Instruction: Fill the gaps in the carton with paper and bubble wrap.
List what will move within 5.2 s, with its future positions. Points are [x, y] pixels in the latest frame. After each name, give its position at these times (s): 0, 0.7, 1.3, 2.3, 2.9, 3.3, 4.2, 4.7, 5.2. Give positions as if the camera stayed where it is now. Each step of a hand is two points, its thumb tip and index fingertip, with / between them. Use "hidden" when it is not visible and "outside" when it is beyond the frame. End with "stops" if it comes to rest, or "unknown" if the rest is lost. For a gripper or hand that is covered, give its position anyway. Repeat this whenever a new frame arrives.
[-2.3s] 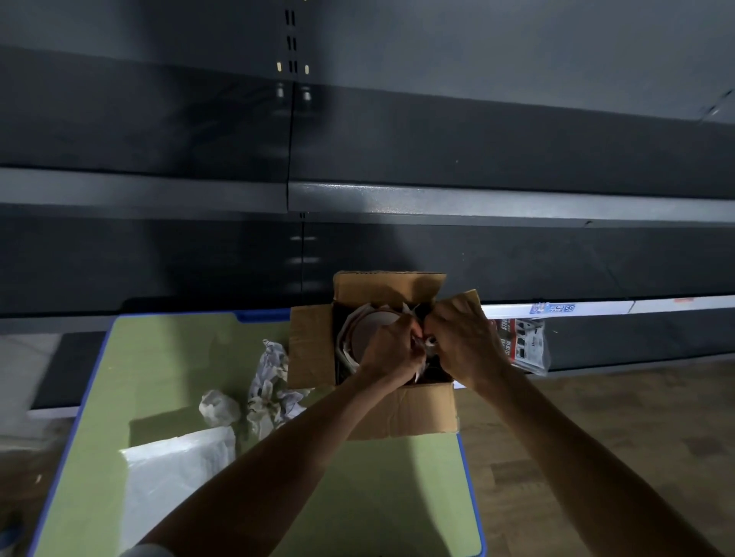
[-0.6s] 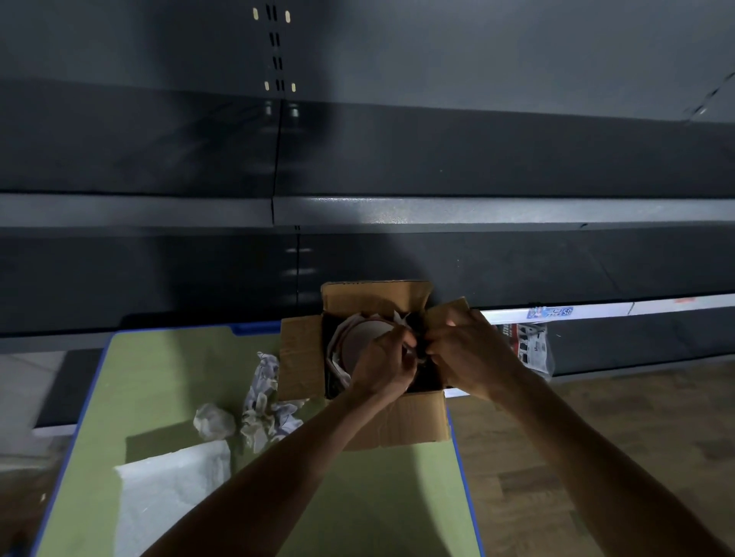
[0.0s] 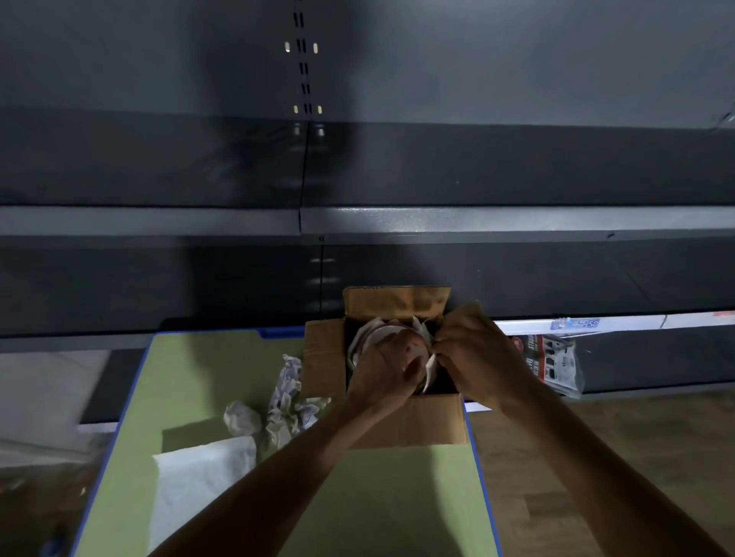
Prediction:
round white wad of wrap: [241, 418] [233, 421] [248, 414] [388, 334] [355, 322] [354, 336] [353, 338] hidden hidden
left hand: [420, 351]/[422, 344] [231, 426]/[237, 405] [239, 412]/[241, 398] [347, 346]/[359, 329] [368, 360]/[369, 338] [364, 364]/[367, 338] [363, 370]/[371, 352] [360, 371]/[369, 353] [360, 374]/[366, 348]
right hand: [446, 365]/[440, 364] [270, 443]/[251, 425] [275, 435]/[264, 401] [381, 338]/[387, 310] [378, 337]/[359, 311] [377, 349]/[353, 334] [371, 354]/[351, 344] [371, 355]/[348, 351] [382, 357]/[354, 342]

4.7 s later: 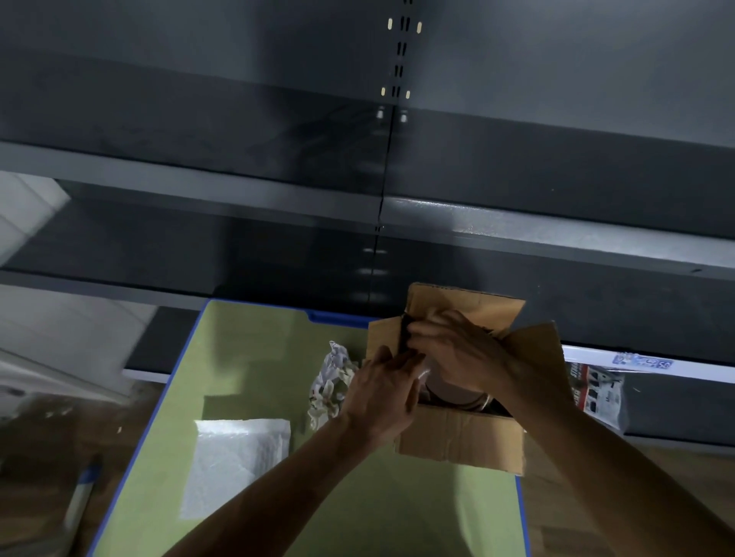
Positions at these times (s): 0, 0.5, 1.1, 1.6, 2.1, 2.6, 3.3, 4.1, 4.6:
crumpled translucent bubble wrap: hidden hidden hidden hidden [323, 416] [334, 431] [349, 455] [430, 391] [440, 389]
left hand: [419, 375]/[430, 358] [418, 379]/[428, 353] [418, 383]/[427, 354] [350, 394]/[360, 375] [320, 431]/[322, 391] [326, 432]/[327, 411] [331, 418]/[341, 406] [398, 371]/[418, 361] [415, 369]/[424, 359]
right hand: [429, 360]/[405, 351] [439, 364]/[412, 343] [421, 361]/[409, 353] [406, 381]/[380, 358] [349, 472]/[338, 430] [351, 459]/[352, 415] [346, 466]/[347, 442] [429, 404]/[433, 379] [434, 389]/[445, 381]

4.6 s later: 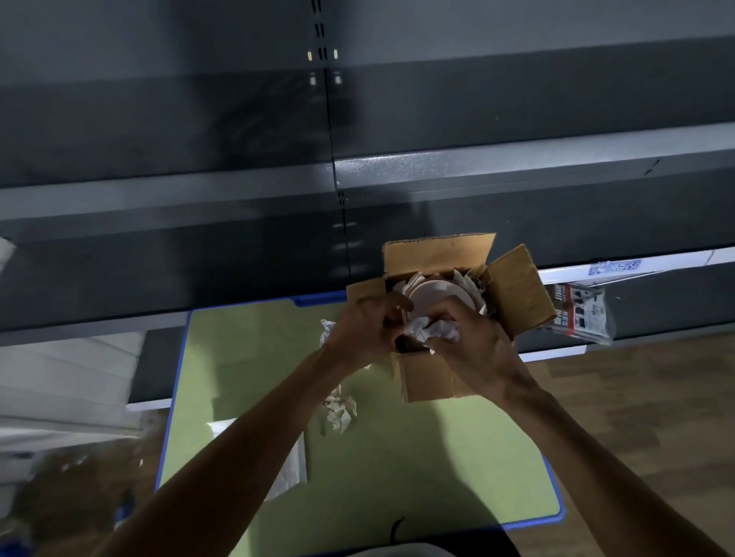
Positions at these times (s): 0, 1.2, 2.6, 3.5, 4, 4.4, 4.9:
crumpled translucent bubble wrap: [430, 331] [401, 331] [407, 335] [404, 328] [404, 329] [404, 328] [410, 333]
left hand: [404, 320]/[410, 309] [391, 311]/[399, 310] [421, 334]/[415, 303] [398, 326]/[410, 311] [398, 313]/[390, 302] [391, 308]/[387, 303] [399, 309]/[394, 297]
right hand: [425, 332]/[432, 322] [396, 339]/[394, 328] [413, 344]/[412, 336] [414, 351]/[421, 361] [413, 322]/[407, 302] [402, 312]/[393, 297] [398, 307]/[407, 305]

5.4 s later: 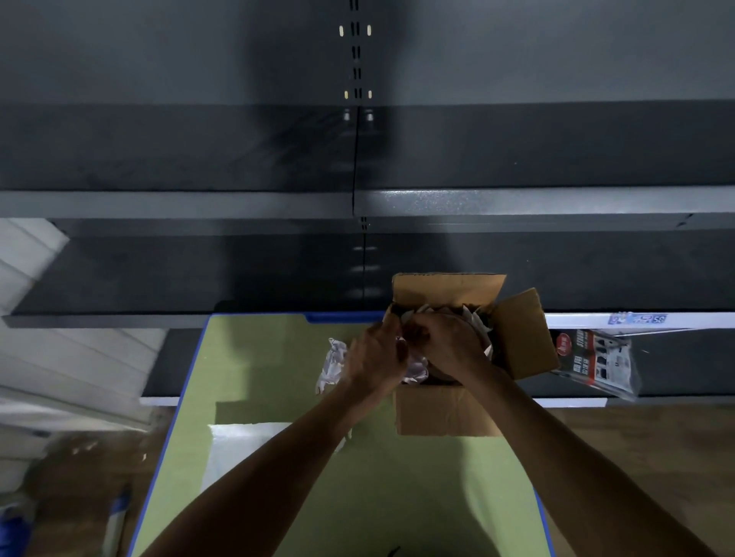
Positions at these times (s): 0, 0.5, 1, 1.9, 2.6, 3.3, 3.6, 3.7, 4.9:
crumpled translucent bubble wrap: [413, 364] [413, 365] [410, 367] [412, 368] [401, 355] [401, 353] [404, 356] [402, 354] hidden
left hand: [406, 332]/[401, 307] [405, 334]/[400, 310] [397, 351]/[395, 335] [409, 351]/[396, 329] [402, 340]/[397, 328] [403, 338]/[396, 333] [394, 330]/[395, 333] [395, 329]/[394, 332] [416, 364]/[406, 330]
right hand: [405, 332]/[409, 331] [411, 334]/[400, 322] [398, 334]/[407, 336] [411, 347]/[399, 338] [397, 352]/[404, 338] [401, 342]/[412, 311] [403, 350]/[404, 349] [402, 347]/[408, 346] [401, 352]/[403, 342]

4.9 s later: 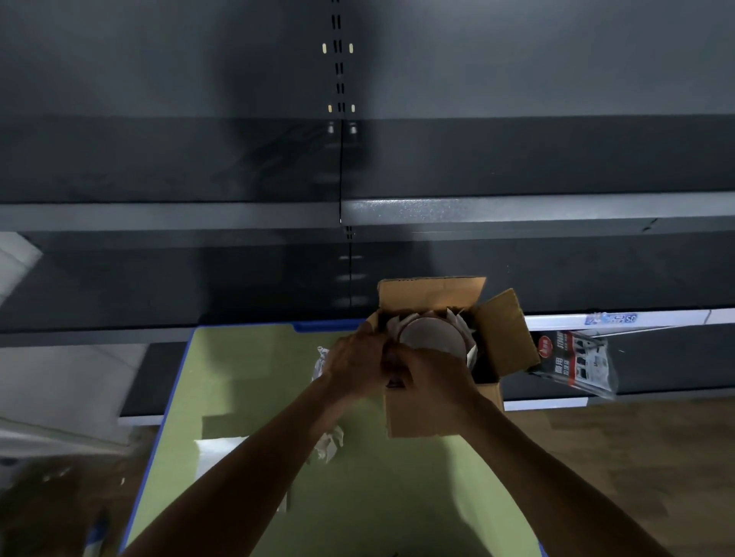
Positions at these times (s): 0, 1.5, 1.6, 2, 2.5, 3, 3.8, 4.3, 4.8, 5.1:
crumpled off-white paper wad: [328, 443] [328, 443] [328, 443] [328, 443] [321, 440] [316, 431] [486, 346] [480, 366] [477, 377] [477, 376]
left hand: [406, 368]/[395, 335] [386, 354]/[387, 342] [378, 351]/[382, 339] [314, 375]/[318, 370] [316, 450]/[314, 410] [316, 433]/[314, 424] [448, 359]/[447, 339] [462, 357]/[458, 358] [461, 354]/[469, 344] [475, 370]/[466, 373]
right hand: [391, 356]/[392, 347] [406, 337]/[409, 329] [402, 329]/[407, 327] [343, 375]/[334, 365] [328, 457]/[327, 411] [323, 442]/[318, 415] [487, 347]/[479, 331] [492, 367]/[485, 361] [487, 384]/[468, 383] [507, 385]/[475, 383]

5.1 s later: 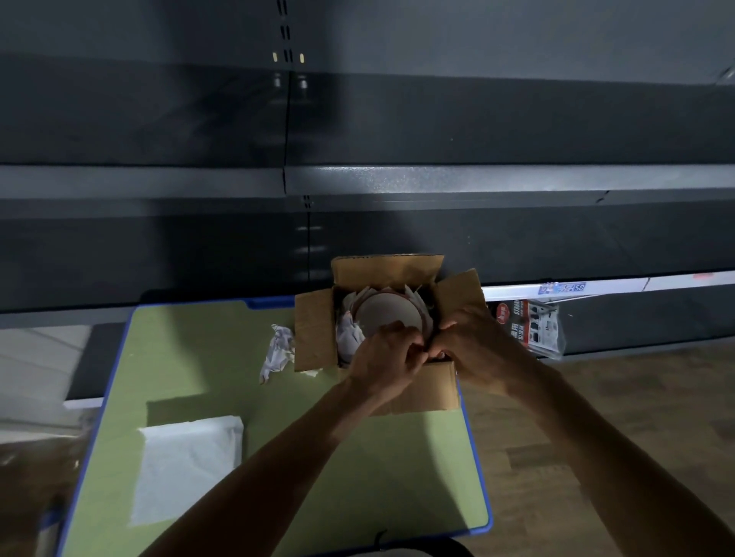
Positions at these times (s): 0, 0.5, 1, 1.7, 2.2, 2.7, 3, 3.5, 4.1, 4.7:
crumpled lavender-white paper: [277, 351] [277, 351] [277, 351] [265, 358] [262, 388] [258, 399] [276, 413] [287, 430] [288, 437] [288, 437]
small cream paper scrap: [310, 372] [310, 372] [310, 372] [298, 358] [293, 393] [295, 409] [290, 407] [310, 379] [369, 339] [436, 300]
left hand: [428, 346]/[420, 348] [412, 364]/[419, 343] [258, 373]/[261, 376] [266, 379]/[269, 356] [256, 393]/[257, 382] [252, 399]/[252, 382] [274, 407]/[272, 393] [286, 412]/[282, 401] [344, 329]/[345, 323] [416, 301]/[430, 286]
right hand: [459, 360]/[429, 358] [440, 339]/[412, 331] [303, 351]/[284, 344] [300, 405]/[290, 355] [294, 428]/[298, 386] [287, 422]/[296, 396] [279, 416]/[289, 398] [300, 389]/[310, 374] [352, 351]/[361, 327] [439, 306]/[450, 293]

